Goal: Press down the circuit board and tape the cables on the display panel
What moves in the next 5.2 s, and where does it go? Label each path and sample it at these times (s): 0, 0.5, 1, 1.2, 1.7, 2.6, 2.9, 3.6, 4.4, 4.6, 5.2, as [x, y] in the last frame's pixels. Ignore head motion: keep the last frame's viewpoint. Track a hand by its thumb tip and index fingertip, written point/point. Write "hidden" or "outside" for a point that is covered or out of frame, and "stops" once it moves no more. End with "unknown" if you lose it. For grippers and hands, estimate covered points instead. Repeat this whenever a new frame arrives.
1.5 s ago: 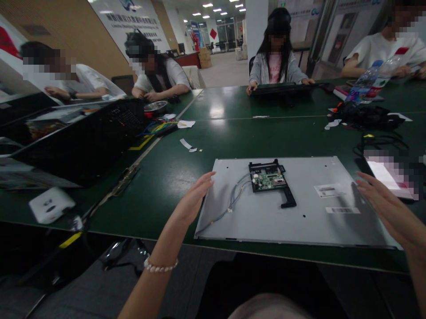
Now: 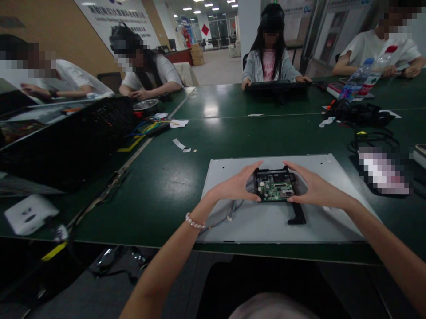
right hand: [289, 199]/[283, 162] [292, 202]/[288, 167] [290, 198]/[287, 165] [290, 198]/[287, 165] [289, 199]/[287, 166] [292, 192]/[293, 162] [292, 196]/[290, 165] [292, 205]/[290, 167] [294, 202]/[295, 165] [297, 192]/[299, 162] [296, 188]/[297, 161]

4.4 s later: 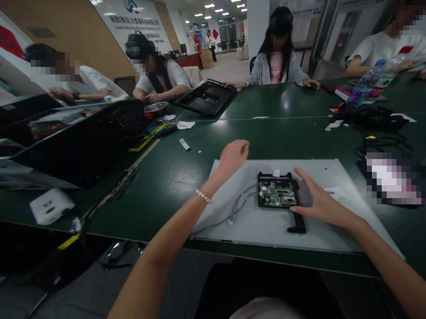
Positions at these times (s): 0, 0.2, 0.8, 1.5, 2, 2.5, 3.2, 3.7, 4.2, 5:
grey display panel: [286, 204] [286, 204] [286, 204] [286, 204] [286, 204] [286, 204] [286, 204] [286, 204] [286, 204] [276, 205]
long white tape strip: [184, 144] [184, 143] [184, 142] [225, 185] [241, 201] [241, 200] [244, 203] [245, 205] [154, 193] [154, 193]
left hand: [255, 154]/[258, 154] [199, 142]/[201, 137] [185, 149]/[185, 148] [226, 197]/[230, 200] [246, 220]/[251, 221] [247, 212]/[249, 208] [246, 212]/[245, 201] [248, 213]/[246, 203] [236, 215]/[230, 198] [212, 230]/[203, 212]
right hand: [293, 207]/[296, 170] [297, 197]/[300, 167] [297, 193]/[298, 166] [298, 193]/[300, 166] [300, 193]/[301, 167] [302, 193]/[301, 169] [306, 191]/[304, 166] [375, 192]/[368, 180] [388, 203]/[378, 185] [387, 200]/[376, 187]

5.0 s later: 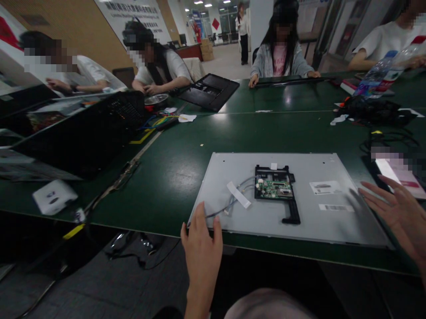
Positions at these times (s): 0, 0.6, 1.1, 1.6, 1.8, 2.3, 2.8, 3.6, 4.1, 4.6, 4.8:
grey display panel: [280, 197] [258, 196] [234, 191] [212, 188] [204, 187] [195, 186] [189, 187] [193, 186] stops
circuit board in black bracket with cables: [274, 186] [274, 186] [274, 186] [274, 186] [274, 186] [274, 186] [274, 186] [179, 181] [175, 166] [179, 162] [181, 165]
left hand: [216, 220]/[206, 202] [194, 212]/[182, 198] [174, 202]/[164, 194] [156, 195]/[148, 192] [149, 192]/[141, 193] [140, 191]/[131, 194] [134, 193]/[127, 194] [195, 192]/[189, 195] [192, 174]/[188, 177] [195, 172]/[190, 175] [195, 176]/[191, 180]
right hand: [393, 192]/[381, 179] [358, 193]/[359, 177] [315, 195]/[321, 175] [263, 220]/[268, 185] [250, 233]/[247, 193] unknown

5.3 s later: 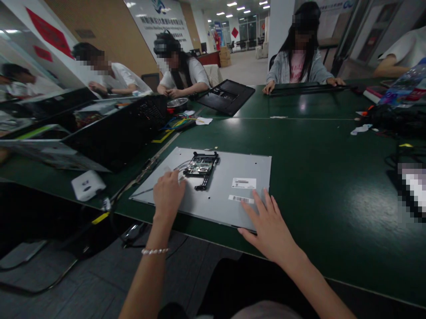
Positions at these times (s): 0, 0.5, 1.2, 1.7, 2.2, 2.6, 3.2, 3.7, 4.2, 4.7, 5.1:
grey display panel: [209, 185] [209, 185] [209, 185] [207, 186] [204, 188] [207, 190] [225, 196] [251, 200] [275, 202] [291, 201] [293, 203]
long white tape strip: [168, 170] [168, 171] [192, 154] [202, 147] stops
left hand: [183, 179]/[180, 173] [179, 179]/[179, 182] [205, 150]/[204, 154] [172, 154]/[173, 153] [160, 154]/[163, 161] [156, 153]/[163, 160] [163, 153]/[170, 158] [185, 158]/[191, 160] [204, 164]/[209, 164] [219, 168]/[223, 167] [224, 171]/[227, 169]

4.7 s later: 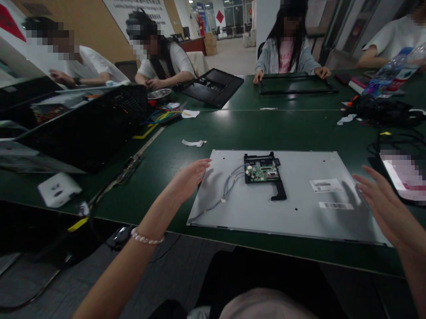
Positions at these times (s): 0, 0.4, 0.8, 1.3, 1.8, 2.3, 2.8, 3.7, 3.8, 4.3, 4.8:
circuit board in black bracket with cables: [261, 170] [261, 170] [261, 170] [269, 170] [279, 176] [281, 179] [279, 180] stops
left hand: [207, 165]/[213, 163] [213, 168]/[216, 165] [218, 170]/[221, 166] [229, 176]/[230, 170] [232, 180]/[233, 173] [252, 184]/[247, 160] [270, 201]/[274, 163] [202, 142]/[201, 144] [201, 142]/[201, 144] [196, 146]/[196, 149] [202, 148]/[199, 148]
right hand: [356, 185]/[362, 170] [356, 189]/[362, 173] [350, 190]/[351, 170] [289, 187]/[283, 147] [291, 193]/[284, 154] [294, 194]/[290, 159] [292, 192]/[288, 160] [298, 175]/[290, 161] [298, 175]/[290, 162] stops

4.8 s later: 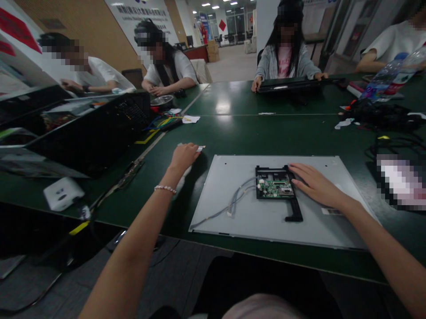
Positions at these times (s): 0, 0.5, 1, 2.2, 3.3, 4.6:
short white tape piece: [200, 149] [218, 147] hidden hidden [278, 167] [278, 167]
left hand: [199, 153]/[197, 153] [217, 148]/[216, 151] [265, 159]/[266, 160] [277, 170]/[278, 171] [240, 153]/[242, 150] [190, 154]/[192, 154]
right hand: [294, 182]/[286, 169] [295, 181]/[287, 165] [292, 187]/[289, 160] [292, 195]/[290, 160] [291, 196]/[290, 161] [294, 185]/[290, 162]

